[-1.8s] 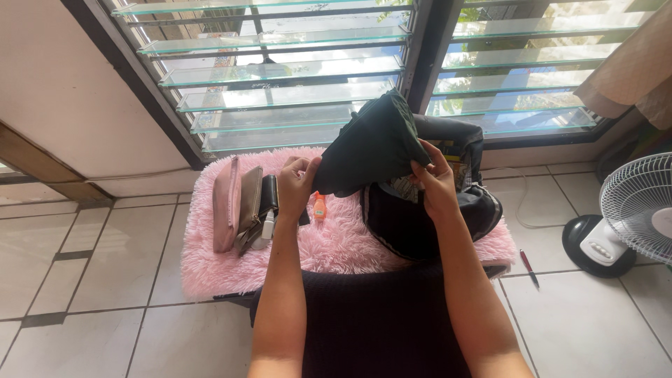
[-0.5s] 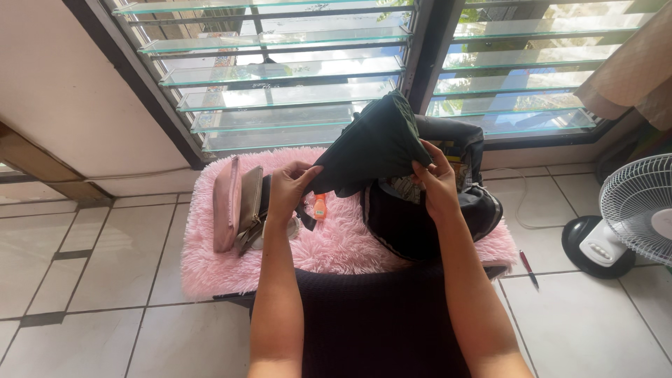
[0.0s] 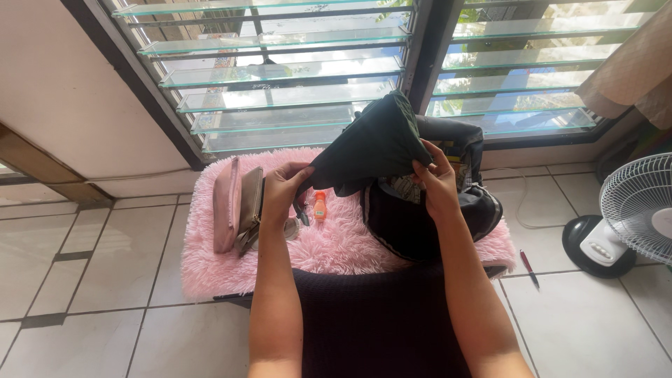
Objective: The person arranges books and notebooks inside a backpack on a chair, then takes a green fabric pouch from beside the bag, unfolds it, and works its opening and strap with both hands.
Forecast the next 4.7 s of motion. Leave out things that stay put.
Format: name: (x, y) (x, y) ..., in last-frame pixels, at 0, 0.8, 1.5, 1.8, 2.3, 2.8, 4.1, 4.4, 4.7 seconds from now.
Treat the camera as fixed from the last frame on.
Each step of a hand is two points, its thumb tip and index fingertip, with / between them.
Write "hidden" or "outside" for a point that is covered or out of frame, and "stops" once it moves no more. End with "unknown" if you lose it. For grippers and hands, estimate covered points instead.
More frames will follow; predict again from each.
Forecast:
dark green fabric folding umbrella: (374, 146) (364, 156) (354, 173) (353, 175) (354, 173) (359, 163) (373, 147) stops
left hand: (311, 169)/(312, 167) (314, 159)/(326, 159) (327, 161)/(336, 161) (327, 163)/(334, 156) (327, 163)/(330, 160) (328, 166)/(331, 161) (320, 167)/(319, 165) (327, 179)/(324, 173) (312, 171)/(312, 171)
right hand: (413, 163)/(420, 142) (403, 173)/(406, 149) (391, 182)/(389, 159) (390, 184)/(387, 161) (390, 183)/(387, 160) (397, 177)/(397, 153) (411, 165)/(417, 143) stops

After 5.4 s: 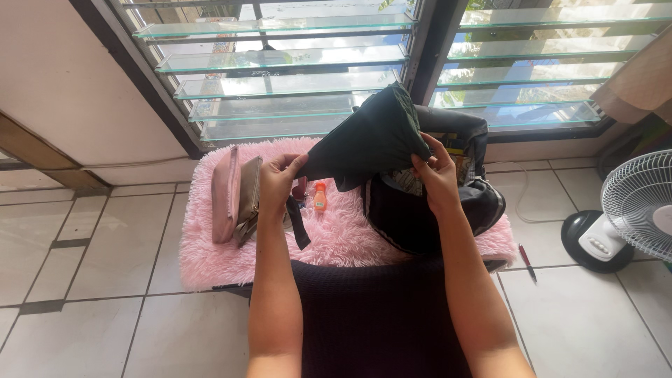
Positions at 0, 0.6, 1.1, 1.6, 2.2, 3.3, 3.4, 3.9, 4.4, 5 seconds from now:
dark green fabric folding umbrella: (372, 138) (371, 138) (371, 139) (370, 139) (369, 139) (368, 141) (370, 142) (383, 138) (373, 137) (385, 133)
left hand: (304, 157)/(306, 160) (300, 154)/(303, 157) (304, 158)/(304, 158) (303, 158)/(303, 156) (301, 158)/(303, 158) (373, 159)/(379, 147) (401, 166)/(405, 145) (486, 250)/(501, 224) (422, 185)/(424, 152) (322, 154)/(319, 140)
right hand: (411, 157)/(418, 134) (412, 157)/(419, 135) (411, 158)/(418, 135) (411, 158)/(418, 135) (409, 158)/(415, 136) (399, 172)/(402, 144) (400, 175)/(402, 151) (403, 171)/(400, 169) (410, 184)/(405, 160) (410, 167)/(411, 157)

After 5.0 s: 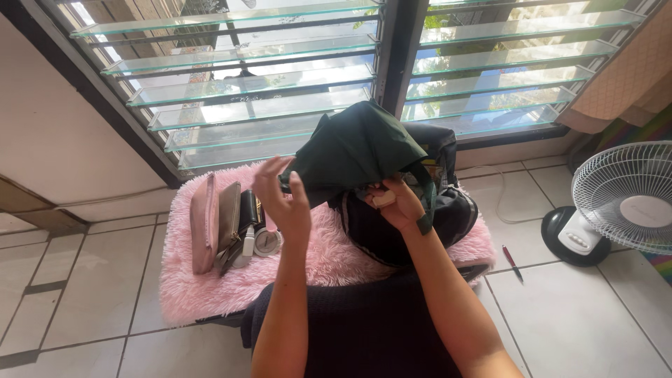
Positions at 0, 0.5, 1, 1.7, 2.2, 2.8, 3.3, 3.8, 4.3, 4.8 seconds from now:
left hand: (294, 174)/(291, 160) (307, 186)/(299, 160) (286, 190)/(281, 161) (293, 185)/(283, 165) (264, 180)/(272, 166) (275, 178)/(276, 166) (305, 170)/(299, 159) (314, 181)/(307, 176) (307, 186)/(300, 179) (295, 179)/(292, 176)
right hand: (384, 180)/(384, 170) (389, 178)/(388, 162) (392, 177)/(390, 162) (394, 177)/(392, 165) (395, 177)/(394, 162) (396, 175)/(394, 161) (393, 182)/(388, 165) (391, 184)/(385, 167) (400, 178)/(395, 161) (401, 177)/(398, 158)

